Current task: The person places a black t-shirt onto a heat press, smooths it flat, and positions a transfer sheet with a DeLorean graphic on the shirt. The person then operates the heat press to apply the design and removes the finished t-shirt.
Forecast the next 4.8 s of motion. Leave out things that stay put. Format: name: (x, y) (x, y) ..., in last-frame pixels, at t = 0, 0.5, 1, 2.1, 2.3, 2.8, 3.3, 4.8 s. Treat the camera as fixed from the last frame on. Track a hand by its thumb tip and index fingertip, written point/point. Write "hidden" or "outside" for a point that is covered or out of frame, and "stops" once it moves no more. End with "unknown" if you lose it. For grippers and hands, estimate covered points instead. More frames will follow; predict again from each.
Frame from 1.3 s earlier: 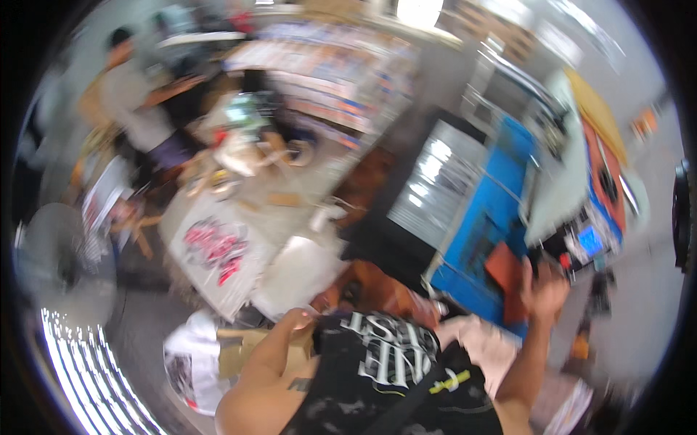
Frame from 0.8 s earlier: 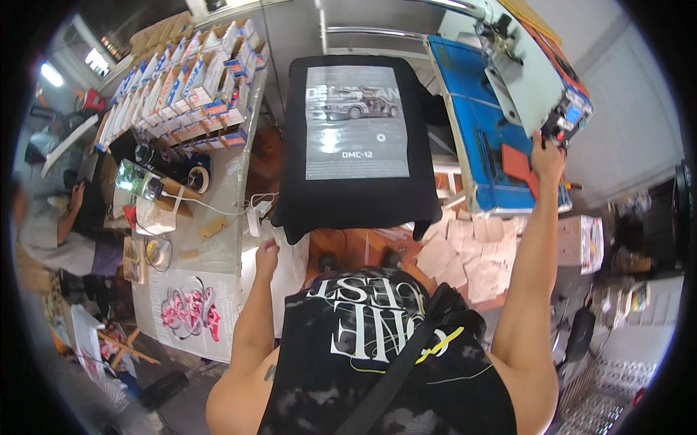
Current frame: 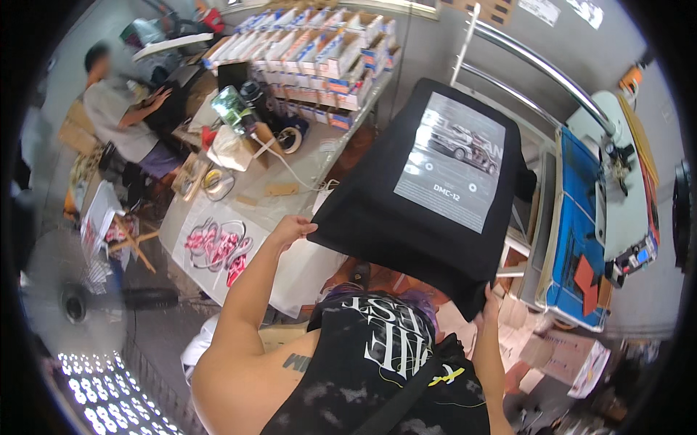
black t-shirt with DeLorean graphic: (436, 185) (457, 201) (390, 412) outside outside outside outside outside
small clear label transfer film: hidden hidden hidden hidden hidden outside outside (287, 396)
left hand: (315, 225)/(312, 229) (301, 141)/(311, 134) outside outside outside outside outside outside
right hand: (489, 283)/(479, 276) (562, 224)/(556, 214) unknown

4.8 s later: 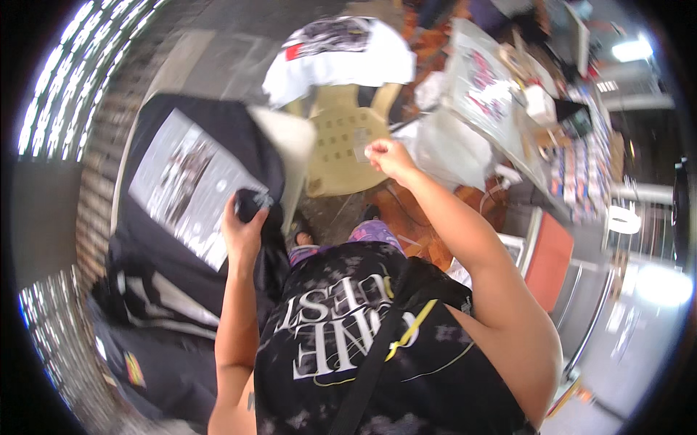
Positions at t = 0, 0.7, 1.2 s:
black t-shirt with DeLorean graphic: (202, 196) (393, 163) (393, 163)
small clear label transfer film: (363, 150) (436, 232) hidden
left hand: (262, 211)/(242, 189) (339, 219)/(339, 209) (372, 175)/(370, 168)
right hand: (366, 153)/(367, 155) (445, 228)/(444, 229) (415, 327)/(411, 327)

